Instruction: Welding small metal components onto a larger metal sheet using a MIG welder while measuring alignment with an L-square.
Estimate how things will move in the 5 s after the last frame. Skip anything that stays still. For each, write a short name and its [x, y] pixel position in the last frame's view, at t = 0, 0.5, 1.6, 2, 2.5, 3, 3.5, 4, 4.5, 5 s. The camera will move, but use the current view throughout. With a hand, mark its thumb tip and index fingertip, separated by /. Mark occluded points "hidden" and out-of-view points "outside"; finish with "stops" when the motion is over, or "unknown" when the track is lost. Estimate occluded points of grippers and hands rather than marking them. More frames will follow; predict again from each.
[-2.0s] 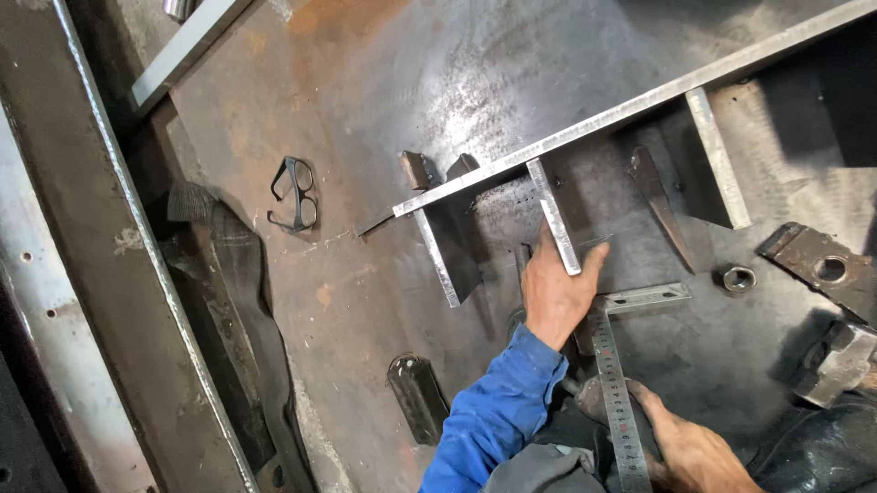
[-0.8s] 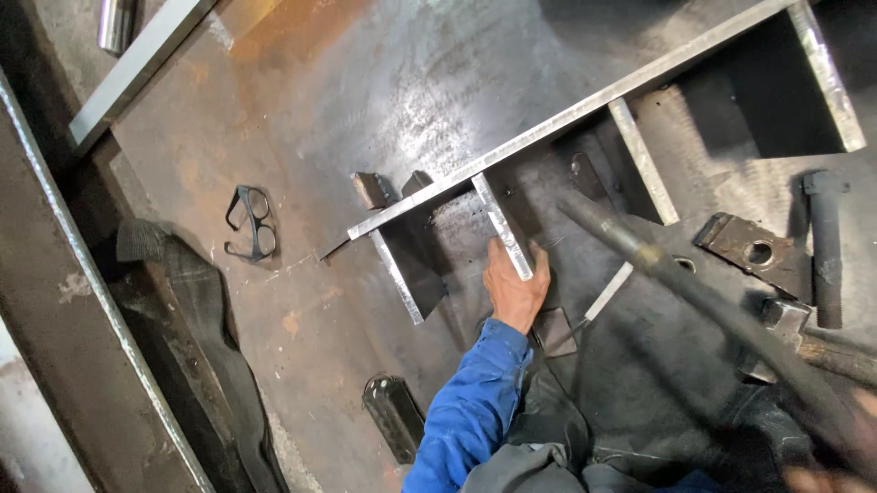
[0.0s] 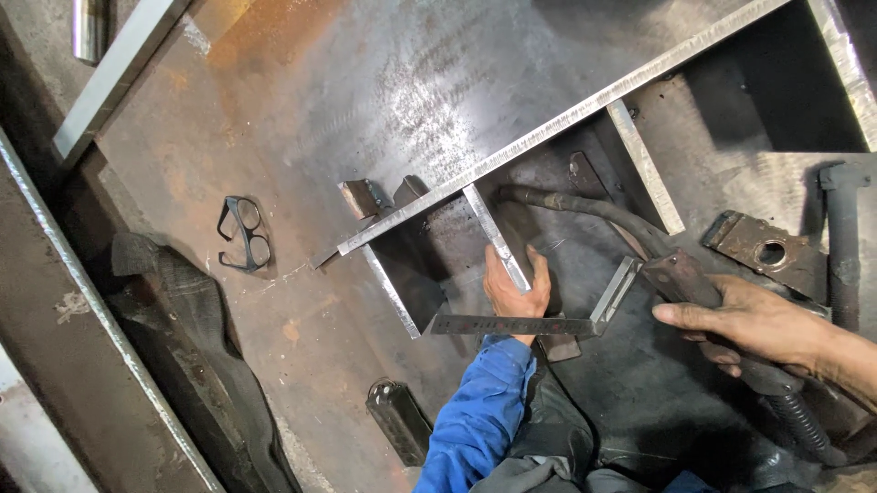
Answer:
MIG welding torch: [674, 274] [676, 273] outside outside outside hidden outside outside outside outside
tubular torch nozzle: [523, 196] [527, 196] outside outside outside hidden outside hidden hidden hidden

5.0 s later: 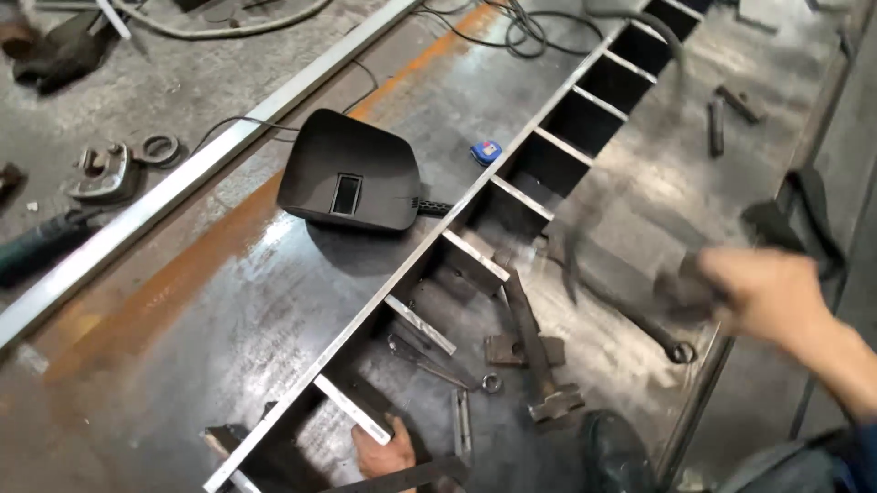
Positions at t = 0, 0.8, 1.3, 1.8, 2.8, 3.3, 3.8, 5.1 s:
MIG welding torch: [689, 285] [809, 259] [700, 295] [700, 336] [675, 336] [673, 357] [682, 364] [667, 332]
tubular torch nozzle: [636, 59] [681, 51] [539, 167] [452, 213] [404, 214] [421, 233] [419, 248] [391, 276]
right hand: [678, 317]/[687, 291] [756, 296]/[767, 323] [689, 337]/[674, 312] [655, 377]/[627, 333] [661, 382]/[628, 340] [643, 395]/[614, 348] [654, 401]/[622, 360] [670, 387]/[640, 347]

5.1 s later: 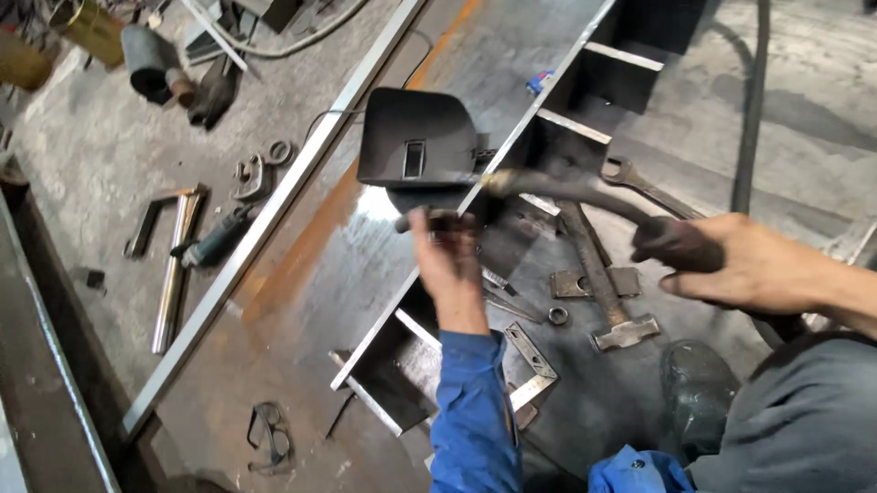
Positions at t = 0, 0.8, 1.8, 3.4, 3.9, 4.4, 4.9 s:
MIG welding torch: [667, 240] [788, 207] [575, 221] [609, 223] [632, 231] [670, 245] [697, 235]
tubular torch nozzle: [425, 222] [544, 242] stops
left hand: [420, 216]/[437, 214] [628, 230]/[641, 210] [512, 243]/[541, 228] [597, 248]/[623, 249] [551, 227]/[567, 206] [613, 227]/[642, 225] [600, 234]/[627, 229]
right hand: [665, 292]/[643, 258] [755, 252]/[748, 234] [571, 251]/[588, 249] [619, 243]/[625, 222] unknown

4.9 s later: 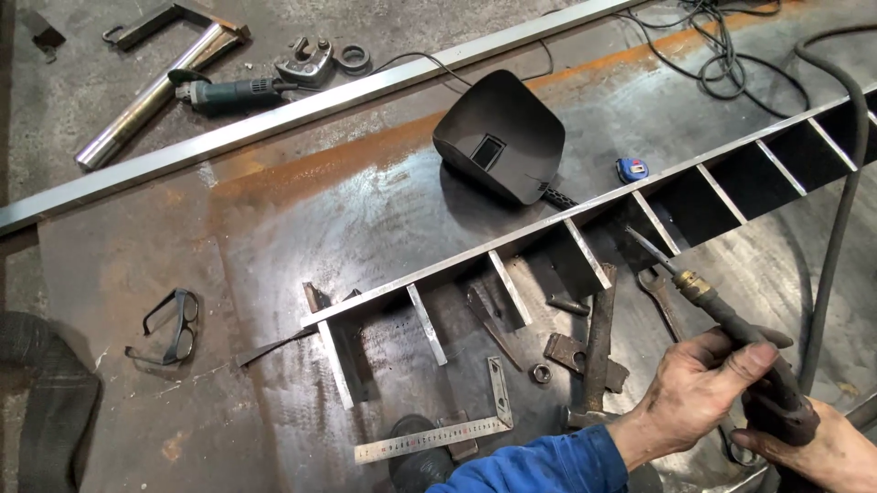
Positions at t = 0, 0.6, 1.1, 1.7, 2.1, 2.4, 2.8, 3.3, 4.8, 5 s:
MIG welding torch: [774, 390] [805, 428] [795, 423] [678, 341] [669, 296] [668, 295] [711, 290] [688, 305] [784, 348] [802, 358]
left hand: [764, 355]/[771, 361] [801, 411]/[798, 408] [815, 429]/[802, 423] [621, 278]/[642, 287] [643, 301]/[650, 316] [649, 304]/[657, 313] [683, 320]/[692, 331] [680, 327]/[689, 339] [631, 294]/[652, 308] [639, 292]/[659, 304]
right hand: [735, 437]/[754, 418] [761, 483]/[754, 449] outside/[746, 484] [679, 393]/[697, 358] [667, 325]/[690, 303] [670, 310]/[686, 283] [690, 327]/[702, 309] [688, 336]/[705, 320] [756, 386]/[773, 410] [772, 401]/[772, 410]

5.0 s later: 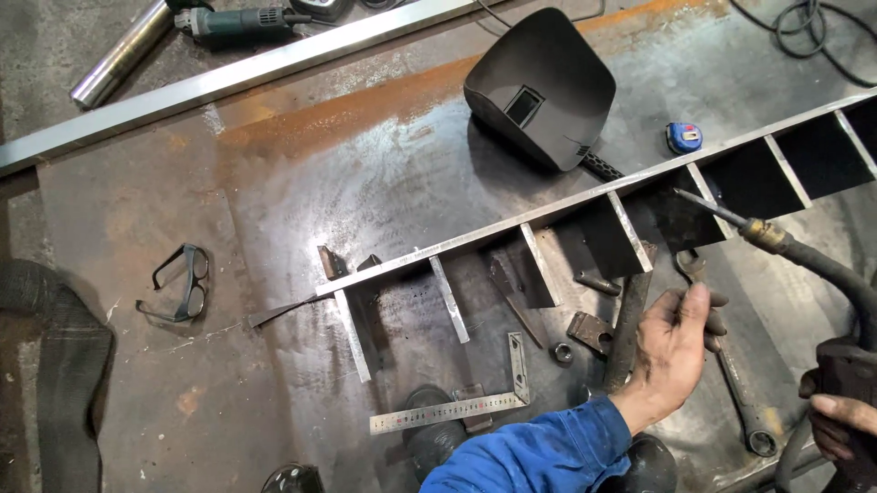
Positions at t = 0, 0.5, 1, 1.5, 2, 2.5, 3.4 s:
MIG welding torch: [850, 359] [800, 410] [739, 429] [752, 419] [722, 389] [674, 380] [651, 407]
left hand: [702, 293]/[722, 306] [814, 376]/[806, 405] [807, 427]/[781, 447] [795, 402]/[769, 408] [753, 351]/[742, 370] [671, 312]/[661, 333] [656, 340]/[646, 353]
right hand: [808, 400]/[805, 409] [781, 470]/[776, 444] [730, 483]/[723, 447] [745, 466]/[745, 440] [721, 432]/[728, 409] [769, 387]/[761, 355] [683, 395]/[692, 365]

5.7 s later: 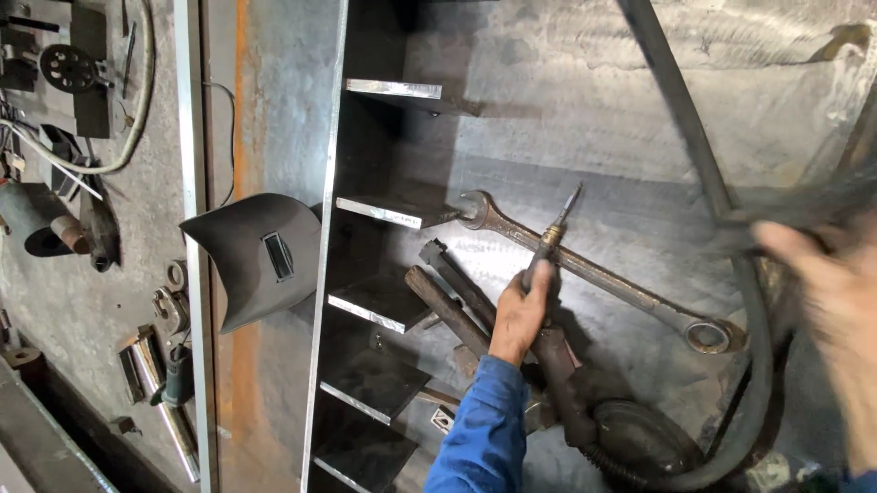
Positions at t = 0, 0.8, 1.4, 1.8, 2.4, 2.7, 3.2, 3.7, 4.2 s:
small metal hand tool: [809, 212] [619, 171] [588, 179] [592, 185] [591, 178] [558, 253] [574, 227] [566, 268] [567, 259]
left hand: [541, 267]/[535, 276] [529, 264]/[531, 267] stops
right hand: [749, 231]/[780, 187] [582, 189]/[594, 168] [573, 190]/[563, 179] [574, 188]/[572, 176] [571, 192]/[571, 174] [563, 258]/[548, 226] [575, 255]/[559, 231] [584, 272]/[569, 251] [569, 264]/[554, 233]

